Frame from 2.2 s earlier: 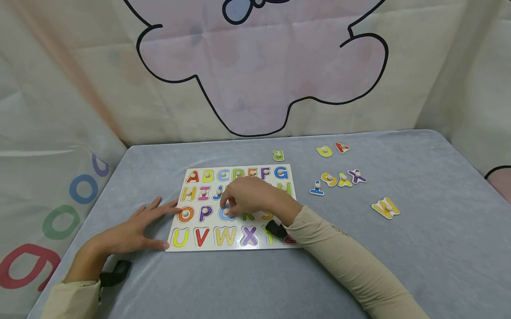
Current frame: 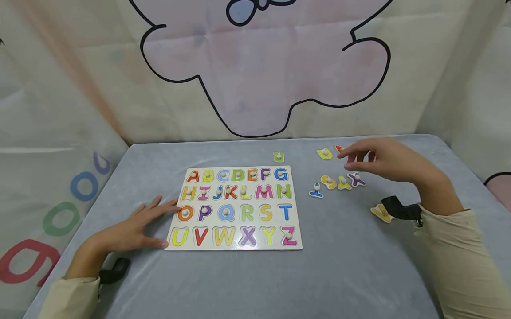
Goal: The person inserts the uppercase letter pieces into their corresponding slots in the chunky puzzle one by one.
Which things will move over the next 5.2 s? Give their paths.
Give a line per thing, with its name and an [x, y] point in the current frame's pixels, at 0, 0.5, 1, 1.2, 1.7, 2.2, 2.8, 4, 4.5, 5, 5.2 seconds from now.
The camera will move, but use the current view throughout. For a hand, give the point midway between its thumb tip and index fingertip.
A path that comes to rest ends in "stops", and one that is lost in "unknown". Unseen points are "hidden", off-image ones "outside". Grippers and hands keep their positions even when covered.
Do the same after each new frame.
right hand: [347, 163] [359, 163] [362, 167] [363, 168] [364, 170] [363, 170] [362, 170] [286, 159] stops

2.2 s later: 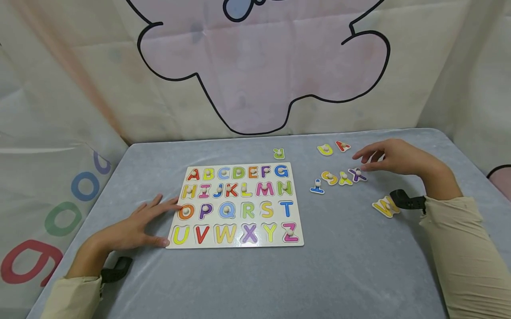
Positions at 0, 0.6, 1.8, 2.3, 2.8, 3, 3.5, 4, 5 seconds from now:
green letter R piece: [279, 153] [279, 153] [279, 153] [280, 154] [280, 155] [280, 156] [293, 157] [294, 159] [270, 173]
right hand: [363, 166] [362, 165] [286, 156] [284, 154] [284, 157] [283, 157] [297, 158] [298, 157] [273, 172]

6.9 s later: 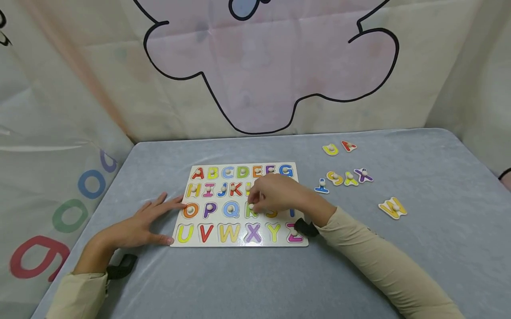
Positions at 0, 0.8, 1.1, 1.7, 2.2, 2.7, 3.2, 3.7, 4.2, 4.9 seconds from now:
yellow-orange letter S piece: [335, 178] [335, 178] [335, 178] [331, 169] [324, 168] [321, 165] [320, 167] [304, 165] [277, 189] [270, 209]
right hand: [255, 209] [336, 176] [340, 178] [335, 171] [329, 170] [327, 166] [326, 167] [310, 167] [281, 192] [272, 212]

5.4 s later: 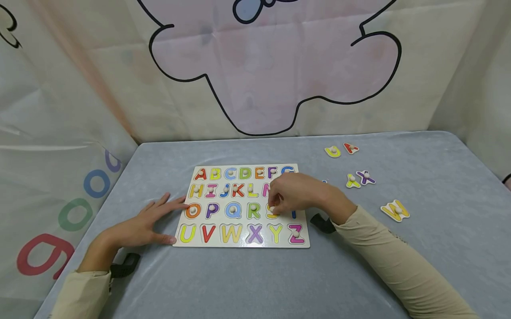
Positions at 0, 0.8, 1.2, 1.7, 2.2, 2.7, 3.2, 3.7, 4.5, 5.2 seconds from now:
blue letter T piece: [324, 189] [324, 189] [324, 189] [324, 189] [316, 174] [314, 174] [315, 173] [312, 174] [292, 206] [293, 210]
right hand: [275, 214] [299, 179] [325, 188] [329, 188] [324, 178] [321, 178] [320, 176] [319, 176] [296, 206] [297, 212]

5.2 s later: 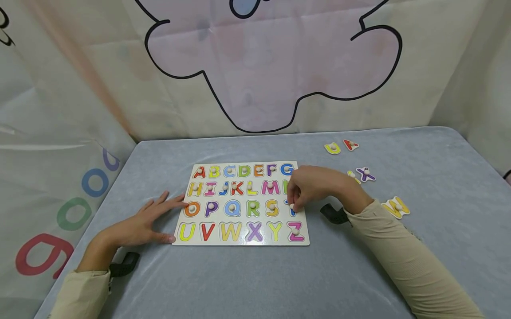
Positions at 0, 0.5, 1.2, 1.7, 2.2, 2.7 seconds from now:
yellow letter U piece: [332, 149] [331, 149] [331, 149] [327, 151] [313, 158] hidden
right hand: [296, 210] [302, 181] [337, 147] [332, 151] [318, 157] unknown

